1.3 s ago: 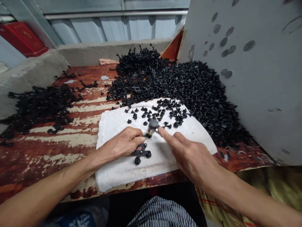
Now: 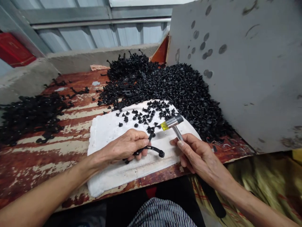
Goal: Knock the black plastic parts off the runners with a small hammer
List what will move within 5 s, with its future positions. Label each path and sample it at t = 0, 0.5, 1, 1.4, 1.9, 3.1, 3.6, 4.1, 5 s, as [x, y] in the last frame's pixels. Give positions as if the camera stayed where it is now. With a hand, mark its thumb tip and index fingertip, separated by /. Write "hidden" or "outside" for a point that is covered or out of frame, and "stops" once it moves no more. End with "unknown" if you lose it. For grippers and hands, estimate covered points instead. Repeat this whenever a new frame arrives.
small hammer with yellow tip: [179, 135] [181, 135] [181, 136] [176, 129] hidden [173, 126] [177, 125] [180, 124] [185, 122]
left hand: [155, 143]/[148, 150] [158, 141]/[148, 149] [157, 142]/[148, 149] [153, 140]/[144, 150] [152, 140]/[143, 150] [70, 94]/[61, 92] [119, 94]/[116, 91] [119, 98]/[116, 95] [168, 107]/[158, 112]
right hand: [178, 140]/[176, 147] [180, 141]/[175, 146] [181, 141]/[176, 146] [183, 140]/[171, 121] unknown

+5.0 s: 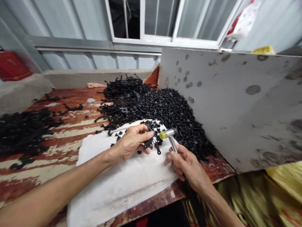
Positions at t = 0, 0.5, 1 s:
small hammer with yellow tip: [174, 146] [184, 153] [181, 154]
black plastic branched runner: [150, 140] [164, 153] [159, 156]
left hand: [159, 133]/[150, 136] [172, 153]/[163, 154] [172, 151]/[164, 157]
right hand: [170, 150]/[171, 156] [175, 154]/[177, 153] [172, 155]/[176, 154]

